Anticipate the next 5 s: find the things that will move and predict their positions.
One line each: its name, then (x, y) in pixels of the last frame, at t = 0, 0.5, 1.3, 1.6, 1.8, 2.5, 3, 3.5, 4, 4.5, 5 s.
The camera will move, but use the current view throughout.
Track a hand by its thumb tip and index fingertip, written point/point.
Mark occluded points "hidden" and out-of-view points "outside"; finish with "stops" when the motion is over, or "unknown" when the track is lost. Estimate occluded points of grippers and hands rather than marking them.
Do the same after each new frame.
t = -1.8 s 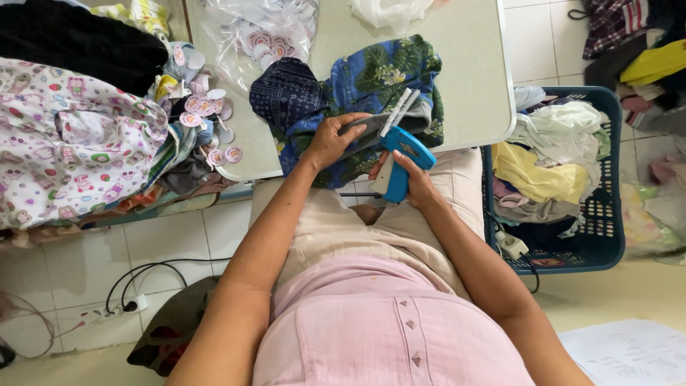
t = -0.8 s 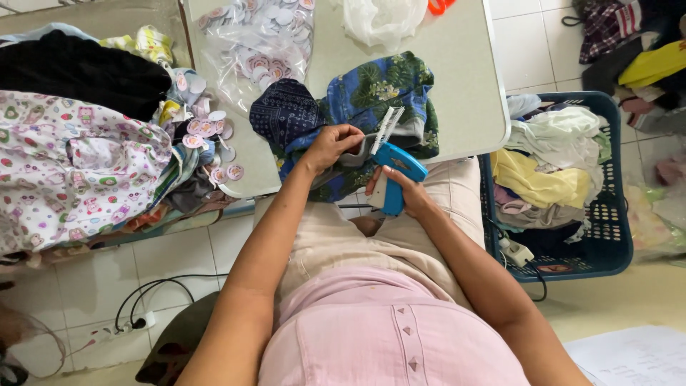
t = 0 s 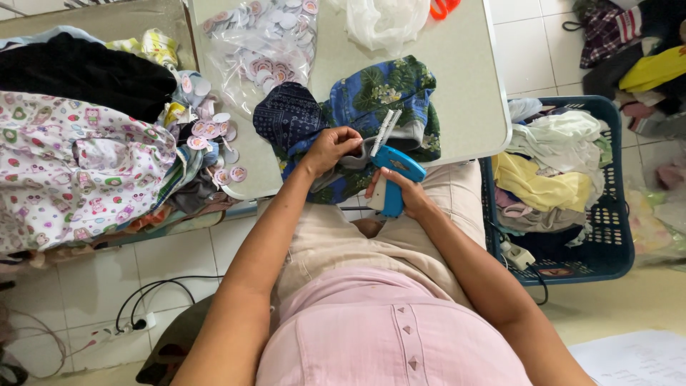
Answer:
left hand: (361, 142)/(362, 139) (361, 148)/(363, 145) (361, 147)/(363, 145) (361, 149)/(363, 147) (360, 147)/(362, 144) (360, 154)/(368, 146) (361, 157)/(370, 151) (368, 158)/(370, 147) (364, 153)/(367, 146) stops
right hand: (383, 168)/(374, 179) (376, 176)/(374, 185) (380, 175)/(374, 186) (372, 180)/(374, 183) (378, 178)/(374, 186) (377, 175)/(376, 183) (380, 176)/(378, 189) (370, 184)/(371, 190) (371, 181)/(371, 187) (391, 166)/(372, 178) (392, 164)/(371, 178)

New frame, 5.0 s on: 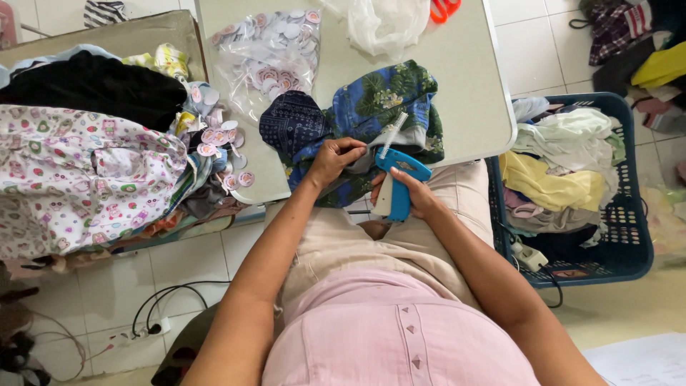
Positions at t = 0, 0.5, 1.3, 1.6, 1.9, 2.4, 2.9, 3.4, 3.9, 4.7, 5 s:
left hand: (363, 154)/(366, 148) (361, 150)/(363, 147) (365, 156)/(365, 153) (366, 158)/(366, 155) (363, 153)/(365, 150) (361, 151)/(364, 149) (360, 157)/(361, 154) (365, 149)/(364, 140) (368, 155)/(384, 148) (370, 162)/(379, 139) (367, 172)/(369, 146)
right hand: (395, 167)/(374, 180) (391, 170)/(375, 179) (389, 175)/(381, 182) (387, 178)/(380, 189) (378, 175)/(374, 175) (383, 174)/(379, 171) (384, 176)/(380, 176) (371, 175)/(375, 168) (377, 182)/(380, 178) (377, 173)/(378, 174) (362, 182)/(367, 176)

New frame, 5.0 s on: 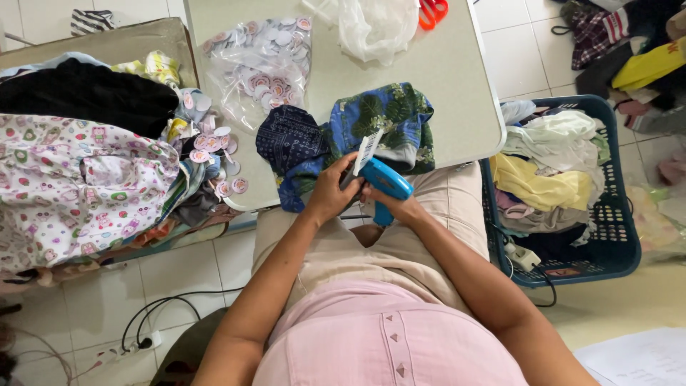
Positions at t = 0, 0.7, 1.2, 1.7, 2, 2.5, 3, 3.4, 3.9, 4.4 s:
blue tagging gun: (385, 183) (385, 187) (397, 176) (402, 171) (403, 175) (398, 175) (390, 177) (404, 179) (409, 168) (410, 167)
left hand: (361, 182)/(362, 155) (359, 186)/(362, 164) (364, 187)/(362, 152) (374, 192)/(376, 159) (373, 190)/(377, 160) (366, 157)/(368, 157) (335, 148)/(337, 149) (326, 144)/(329, 147) (358, 159)/(361, 147) (362, 169)/(362, 146)
right hand: (356, 191)/(361, 184) (363, 196)/(363, 194) (379, 177)/(378, 177) (399, 168)/(383, 176) (394, 167)/(389, 182) (388, 173)/(386, 186) (370, 176)/(372, 183) (387, 178)/(383, 184) (393, 165)/(390, 168) (387, 165)/(388, 164)

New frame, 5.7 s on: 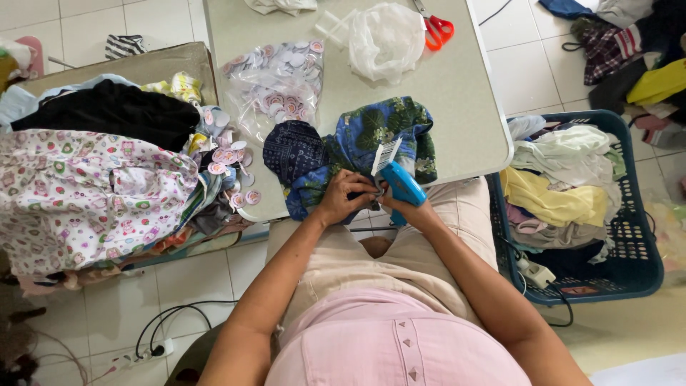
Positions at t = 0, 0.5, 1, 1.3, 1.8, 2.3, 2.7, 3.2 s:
blue tagging gun: (402, 187) (401, 187) (404, 186) (402, 189) (406, 187) (409, 182) (424, 182) (467, 161)
left hand: (374, 198)/(376, 191) (375, 199)/(378, 192) (373, 195)/(375, 188) (372, 192)/(372, 188) (375, 192)/(374, 187) (375, 188)/(375, 181) (383, 197)/(375, 158) (400, 154)/(369, 113)
right hand: (378, 202)/(382, 184) (378, 201)/(382, 185) (383, 199)/(386, 188) (378, 209)/(380, 188) (383, 200)/(387, 189) (390, 185)/(392, 183) (399, 182)/(394, 175) (461, 177)/(447, 160)

